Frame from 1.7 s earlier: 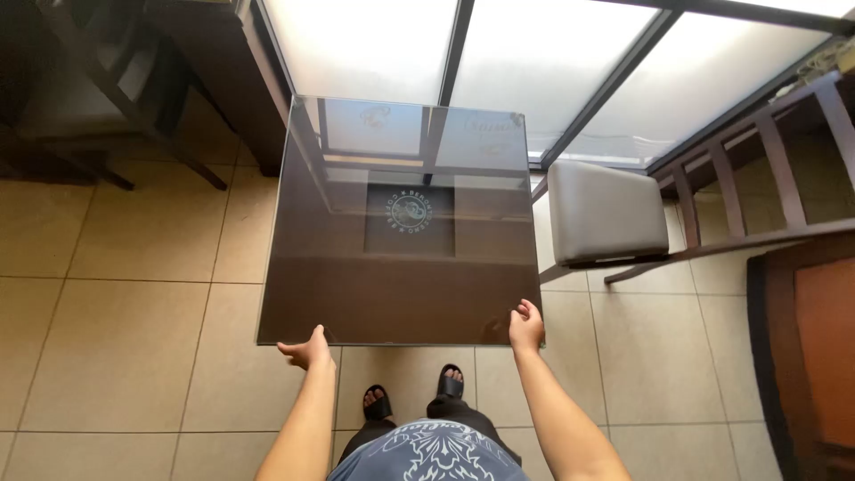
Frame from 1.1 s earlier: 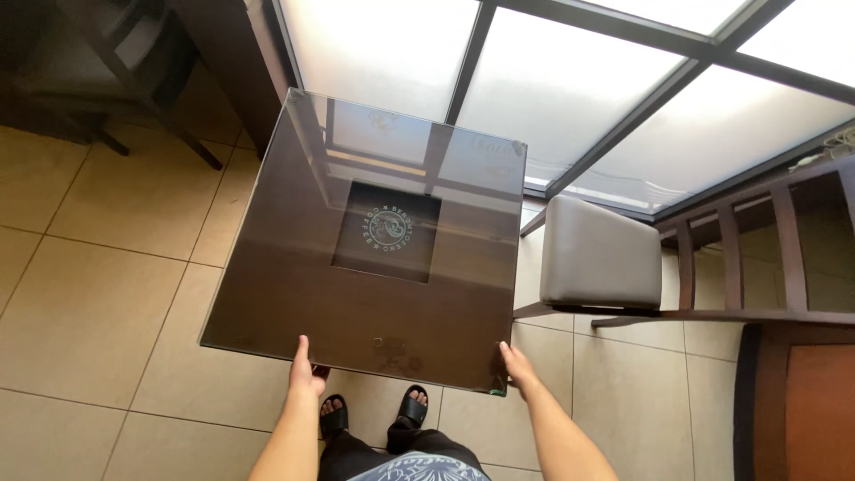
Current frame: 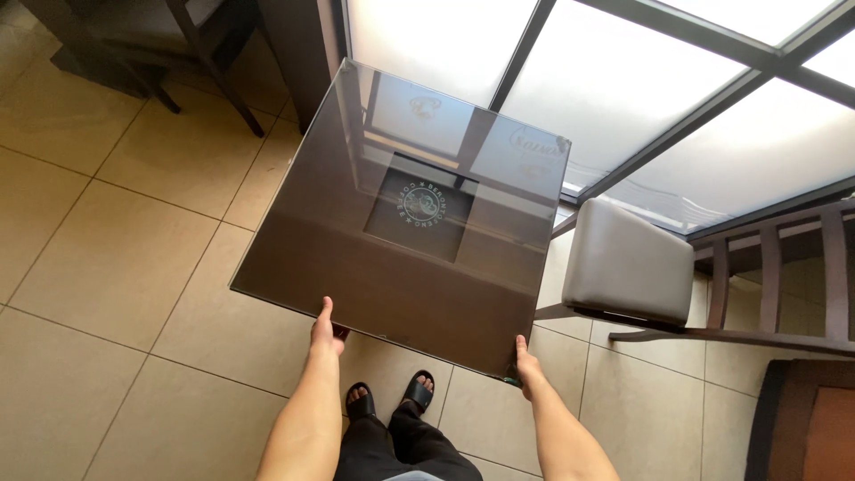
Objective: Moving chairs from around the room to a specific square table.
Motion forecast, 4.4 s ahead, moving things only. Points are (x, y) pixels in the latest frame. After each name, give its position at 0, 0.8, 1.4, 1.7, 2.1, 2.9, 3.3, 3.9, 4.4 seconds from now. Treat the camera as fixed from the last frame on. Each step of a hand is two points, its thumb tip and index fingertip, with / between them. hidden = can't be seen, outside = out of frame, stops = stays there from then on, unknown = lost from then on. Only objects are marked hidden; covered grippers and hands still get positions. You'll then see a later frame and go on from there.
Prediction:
square glass-topped table: (419, 207) (400, 226) (401, 246) (398, 254) (401, 262) (398, 278) (389, 292) (382, 312) (382, 333)
left hand: (324, 296)/(332, 302) (295, 315)/(311, 320) (295, 342)/(307, 346) (298, 358)/(311, 359) (306, 368)/(318, 367) (303, 388)/(315, 386) (289, 405)/(303, 401) (275, 422)/(293, 417) (270, 448)/(287, 441)
right hand: (519, 335)/(512, 353) (493, 364)/(487, 380) (498, 384)/(491, 397) (503, 389)/(496, 402) (510, 394)/(503, 407) (510, 410)/(507, 421) (500, 434)/(498, 445) (487, 460)/(484, 467) outside

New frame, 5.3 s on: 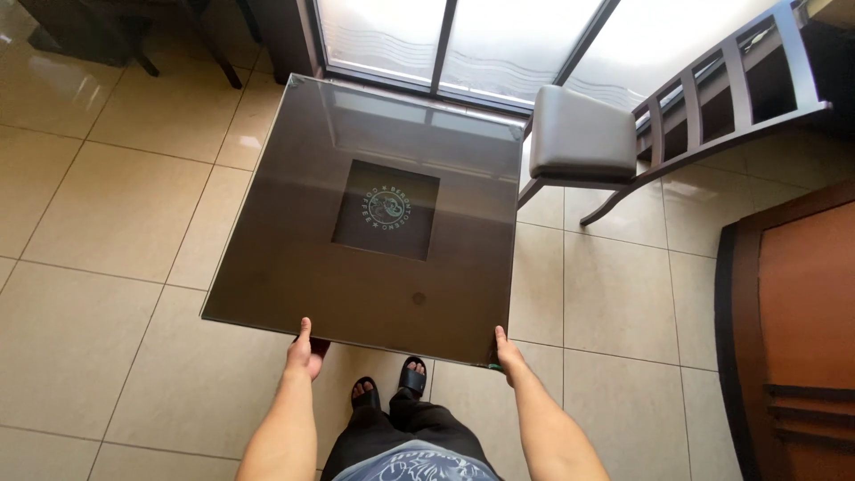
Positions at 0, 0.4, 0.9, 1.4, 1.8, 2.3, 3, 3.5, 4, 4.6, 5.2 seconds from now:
square glass-topped table: (386, 210) (382, 220) (384, 233) (381, 248) (380, 249) (387, 241) (379, 250) (379, 255) (381, 264) (346, 254) (325, 287)
left hand: (304, 318)/(315, 319) (296, 334)/(307, 338) (292, 346)/(302, 353) (287, 364)/(297, 367) (267, 354)/(284, 357) (278, 347)/(293, 354) (273, 362)/(288, 371) (268, 371)/(283, 381) (279, 395)/(276, 411) (296, 398)/(279, 401) (467, 374)/(451, 338)
right hand: (498, 326)/(493, 340) (492, 340)/(488, 349) (488, 360)/(486, 370) (488, 375)/(481, 383) (489, 377)/(487, 387) (493, 370)/(489, 379) (486, 378)/(484, 389) (487, 388)/(484, 399) (494, 396)/(495, 404) (506, 370)/(501, 368) (606, 384)/(588, 350)

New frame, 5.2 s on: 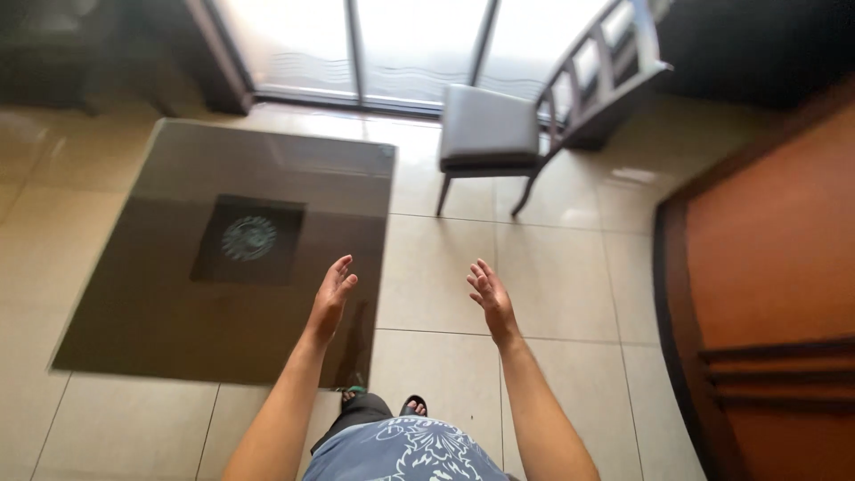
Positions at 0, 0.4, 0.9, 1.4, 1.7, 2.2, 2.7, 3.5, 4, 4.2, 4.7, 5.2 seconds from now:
wooden chair with grey seat: (525, 128) (525, 128) (525, 128) (525, 128) (525, 128) (525, 128) (525, 128) (562, 130) (544, 134) (544, 138) (538, 149) (530, 156)
left hand: (354, 275)/(349, 255) (458, 265)/(457, 244) (527, 217)/(524, 199) (539, 171)/(533, 160) (560, 155)/(551, 146) (643, 126)/(630, 115) (652, 94)/(632, 93) (685, 89)/(675, 99) (668, 91)/(656, 96) (671, 95)/(658, 102) (668, 94)/(658, 103) (654, 107)/(646, 114)
right hand: (482, 276)/(480, 260) (574, 292)/(579, 269) (616, 244)/(617, 230) (624, 195)/(622, 190) (647, 173)/(640, 169) (759, 108)/(743, 108) (721, 80)/(716, 72) (671, 61)/(678, 39) (659, 51)/(664, 26) (661, 58)/(663, 34) (653, 70)/(652, 44) (663, 68)/(650, 48)

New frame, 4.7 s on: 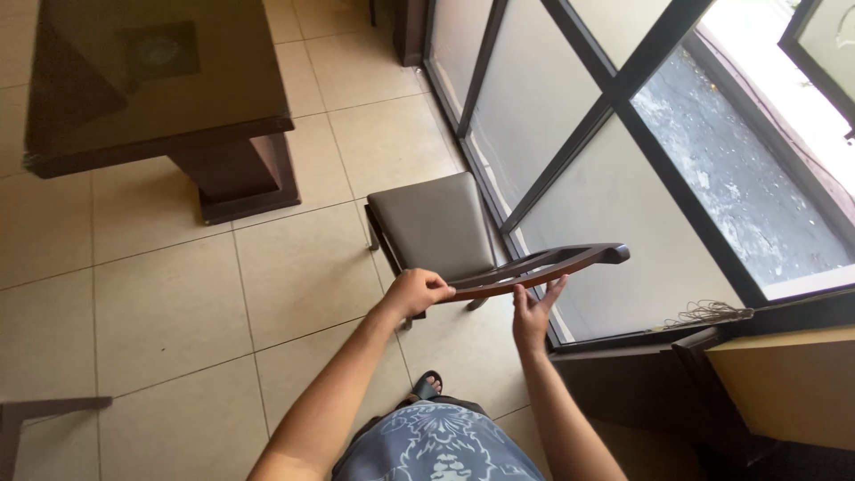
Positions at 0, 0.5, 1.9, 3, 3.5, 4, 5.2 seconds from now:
wooden chair with grey seat: (448, 257) (428, 248) (404, 259) (350, 198) (343, 197) (341, 203) (338, 158)
left hand: (452, 291)/(446, 293) (415, 274)/(416, 278) (260, 261)/(300, 263) (144, 253)/(180, 237) (196, 278)/(214, 252) (208, 303)/(237, 278) (261, 160)/(275, 154)
right hand: (519, 287)/(569, 277) (532, 300)/(564, 279) (529, 232)/(523, 216) (352, 41)/(343, 33) (293, 23)/(282, 22) (276, 39)/(276, 44) outside

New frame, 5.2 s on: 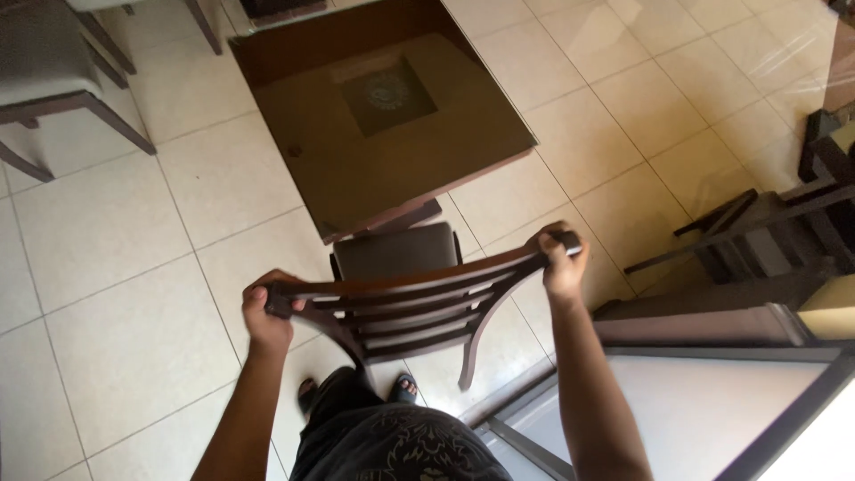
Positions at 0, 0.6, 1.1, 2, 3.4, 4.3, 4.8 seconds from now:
wooden chair with grey seat: (407, 301) (422, 243) (452, 249) (477, 241) (453, 249) (471, 265) (474, 247)
left hand: (259, 289)/(297, 287) (328, 255)/(354, 252) (461, 326)/(473, 273) (461, 279)/(481, 264) (434, 294)/(458, 291) (438, 247)/(445, 229) (411, 182)/(415, 163)
right hand: (546, 243)/(542, 239) (569, 177)/(564, 170) (568, 146)/(580, 141) (542, 202)/(551, 188) (535, 249)/(554, 227) (573, 292)/(588, 277) (580, 262)/(610, 255)

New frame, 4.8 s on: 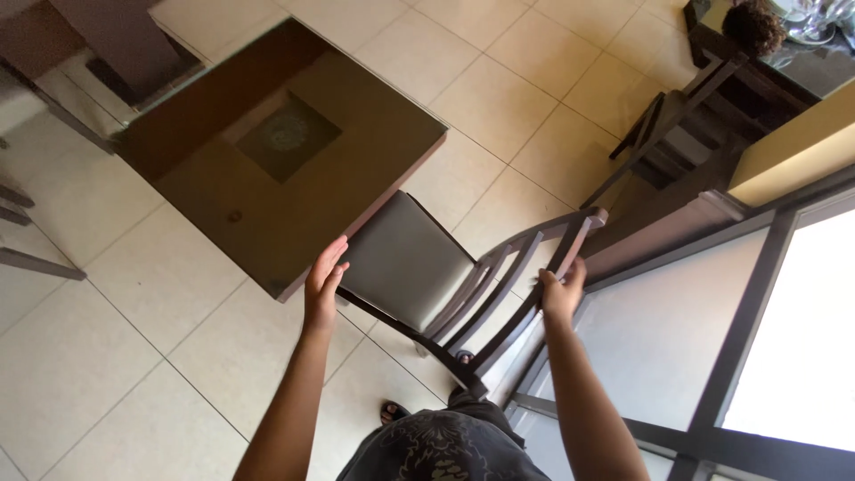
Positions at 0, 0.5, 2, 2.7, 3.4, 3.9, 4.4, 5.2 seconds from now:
wooden chair with grey seat: (438, 287) (421, 260) stops
wooden chair with grey seat: (20, 240) (20, 240) (20, 240) (20, 240) (20, 240) (20, 240) outside outside
left hand: (338, 263)/(340, 238) (211, 264)/(206, 239) outside outside outside outside outside outside
right hand: (544, 273)/(573, 256) (443, 204)/(454, 178) (20, 162)/(4, 162) outside outside outside outside outside

